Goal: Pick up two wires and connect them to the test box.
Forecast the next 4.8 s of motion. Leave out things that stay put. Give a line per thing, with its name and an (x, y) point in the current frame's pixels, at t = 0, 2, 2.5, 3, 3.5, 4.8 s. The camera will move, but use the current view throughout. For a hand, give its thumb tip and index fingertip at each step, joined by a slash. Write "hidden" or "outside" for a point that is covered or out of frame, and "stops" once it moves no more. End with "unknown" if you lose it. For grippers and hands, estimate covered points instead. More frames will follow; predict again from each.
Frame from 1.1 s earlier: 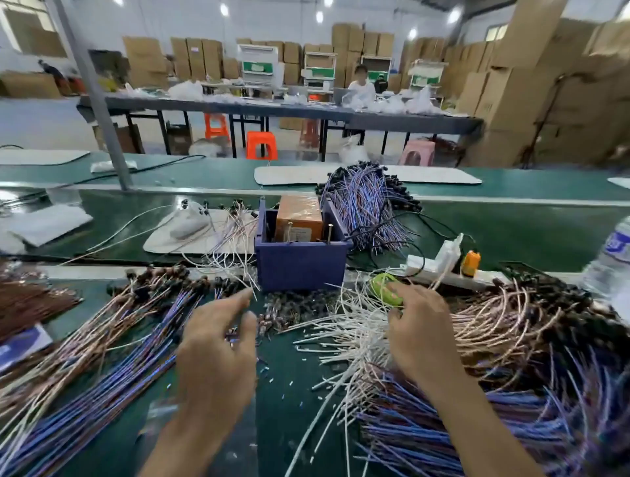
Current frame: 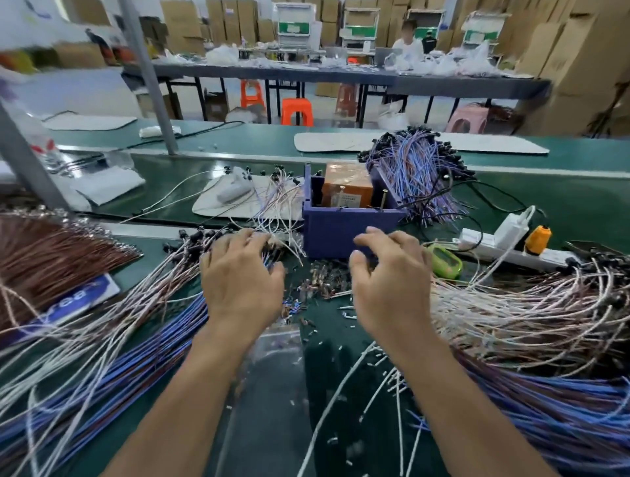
left hand: (281, 258)/(262, 228) (251, 284)/(223, 298) unknown
right hand: (356, 252)/(358, 238) (303, 296)/(313, 306) unknown

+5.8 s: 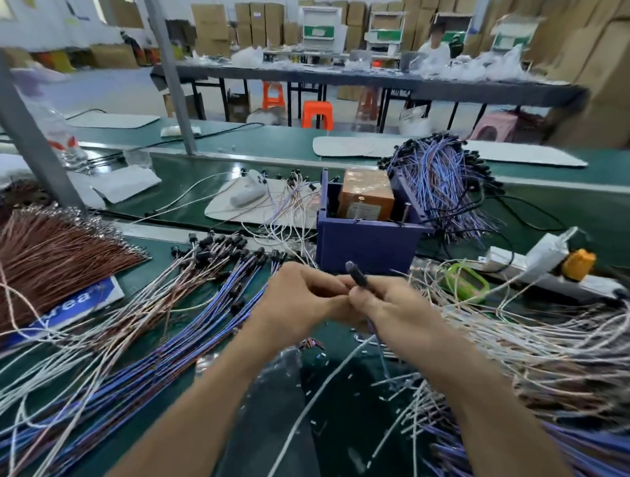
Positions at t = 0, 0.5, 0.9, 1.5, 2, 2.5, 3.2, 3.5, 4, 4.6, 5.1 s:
blue and brown wire pair with black bulb socket: (374, 332) (367, 356) (369, 355) (367, 352) (379, 353) (375, 358) (372, 334) (373, 351) (382, 332) (384, 340) (382, 342)
left hand: (361, 309)/(363, 307) (351, 311)/(351, 279) (344, 299)/(343, 292) (350, 292)/(352, 285) (300, 262)/(304, 262) (311, 268)/(316, 267) (357, 283)/(358, 270) (345, 245)/(353, 240) (347, 233)/(358, 252) (347, 232)/(352, 241) (349, 234)/(355, 241)
right hand: (347, 290)/(327, 298) (369, 297)/(360, 313) (350, 309)/(345, 328) (349, 302)/(344, 317) (350, 312)/(346, 325) (347, 311)/(341, 324) (351, 296)/(344, 308) (415, 265)/(398, 271) (431, 247)/(408, 261) (426, 252)/(405, 271) (425, 254)/(403, 271)

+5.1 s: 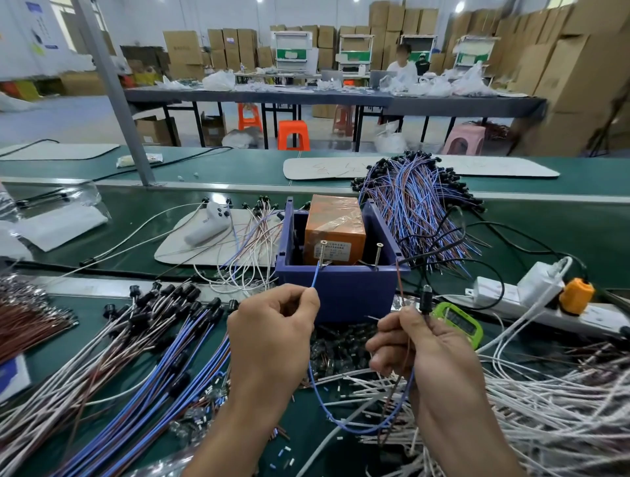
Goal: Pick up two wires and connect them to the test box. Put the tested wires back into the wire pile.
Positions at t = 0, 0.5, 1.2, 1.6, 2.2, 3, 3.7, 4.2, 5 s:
blue and brown wire pair with black bulb socket: (359, 431) (358, 424) (360, 430) outside (603, 465) outside hidden hidden hidden
blue and brown wire pair with black bulb socket: hidden hidden hidden hidden hidden hidden hidden (215, 369) (317, 422)
left hand: (312, 287)/(320, 297) (317, 288)/(323, 291) (311, 287)/(320, 307) (368, 325)/(368, 338) (415, 395)/(414, 405) outside (194, 355)/(194, 342) (195, 345)/(197, 347) (251, 418)/(258, 415)
right hand: (405, 303)/(380, 329) (405, 293)/(381, 316) (404, 302)/(383, 329) (363, 328)/(350, 370) outside outside (245, 354)/(228, 348) (225, 338)/(223, 354) (398, 330)/(367, 337)

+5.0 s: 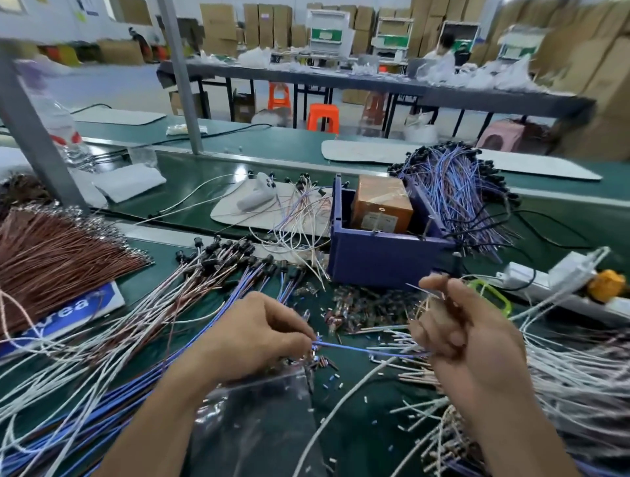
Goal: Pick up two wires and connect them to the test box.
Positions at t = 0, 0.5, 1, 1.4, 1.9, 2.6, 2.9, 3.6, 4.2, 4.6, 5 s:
blue and brown wire pair with black bulb socket: (369, 351) (379, 412) (409, 410) (409, 410) (403, 405) (409, 363) (413, 354) (411, 357) (410, 358) (407, 356) (406, 354)
left hand: (310, 346)/(317, 342) (363, 363)/(368, 347) (315, 322)/(317, 313) (323, 320)/(321, 296) (305, 283)/(308, 282) (382, 271)/(394, 279) (371, 254)/(387, 272) (373, 255)/(390, 266) (375, 259)/(390, 267) stops
right hand: (445, 284)/(417, 288) (363, 320)/(361, 349) (368, 338)/(370, 348) (375, 331)/(376, 338) (386, 317)/(395, 337) (432, 292)/(419, 303) (452, 290)/(435, 298) (453, 288)/(435, 298) (453, 289)/(435, 298) (449, 286)/(432, 294) (443, 282)/(425, 292)

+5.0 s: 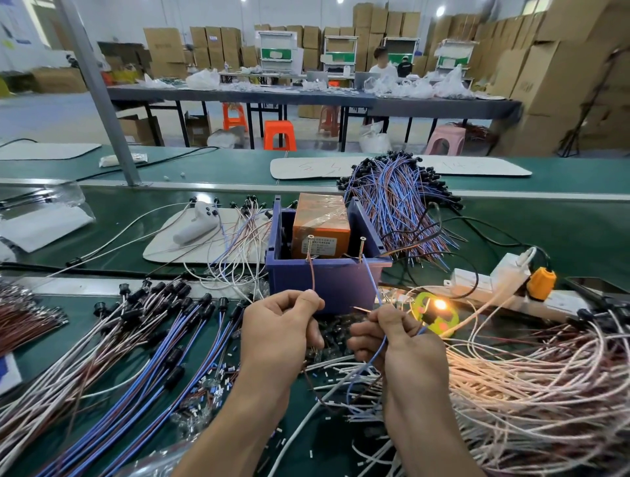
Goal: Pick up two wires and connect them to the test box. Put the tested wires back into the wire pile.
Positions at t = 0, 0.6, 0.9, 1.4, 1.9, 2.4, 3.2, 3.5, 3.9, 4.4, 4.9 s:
blue and brown wire pair with black bulb socket: (351, 393) (356, 425) (355, 438) (351, 374) outside outside hidden hidden hidden hidden hidden
left hand: (312, 292)/(326, 301) (343, 313)/(350, 319) (334, 307)/(333, 328) (254, 289)/(255, 295) (498, 450)/(484, 466) (543, 468)/outside (187, 360)/(196, 325) (167, 353)/(155, 329) (150, 352)/(150, 324) (174, 344)/(169, 317) (181, 342)/(157, 315)
right hand: (384, 306)/(367, 319) (351, 322)/(339, 348) (335, 325)/(323, 356) (484, 350)/(476, 404) outside outside (266, 363)/(258, 365) (214, 327)/(209, 340) (171, 315)/(201, 325) (187, 322)/(190, 337) (195, 336)/(200, 348)

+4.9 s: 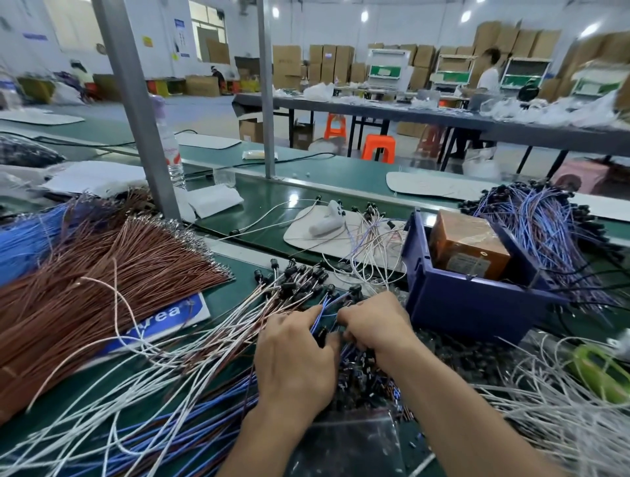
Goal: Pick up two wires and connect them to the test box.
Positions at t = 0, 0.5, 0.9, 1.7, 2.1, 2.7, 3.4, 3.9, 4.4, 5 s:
blue and brown wire pair with black bulb socket: (333, 329) (335, 321) (372, 344) (444, 401) (458, 436) (477, 435) (465, 432) (555, 417) (571, 429) (560, 435)
left hand: (334, 321)/(312, 292) (342, 329)/(342, 302) (383, 354)/(387, 351) (420, 388)/(420, 383) (384, 372)/(397, 359) (427, 385)/(434, 363) (456, 400)/(445, 378) (442, 298)/(456, 312) (458, 297)/(471, 310) (469, 300)/(479, 306)
right hand: (341, 320)/(343, 332) (368, 289)/(363, 293) (414, 285)/(389, 287) (429, 398)/(411, 390) (423, 396)/(445, 432) (445, 381)/(455, 417) (435, 388)/(437, 405) (545, 317)/(546, 336) (563, 329)/(536, 337) (570, 331)/(558, 344)

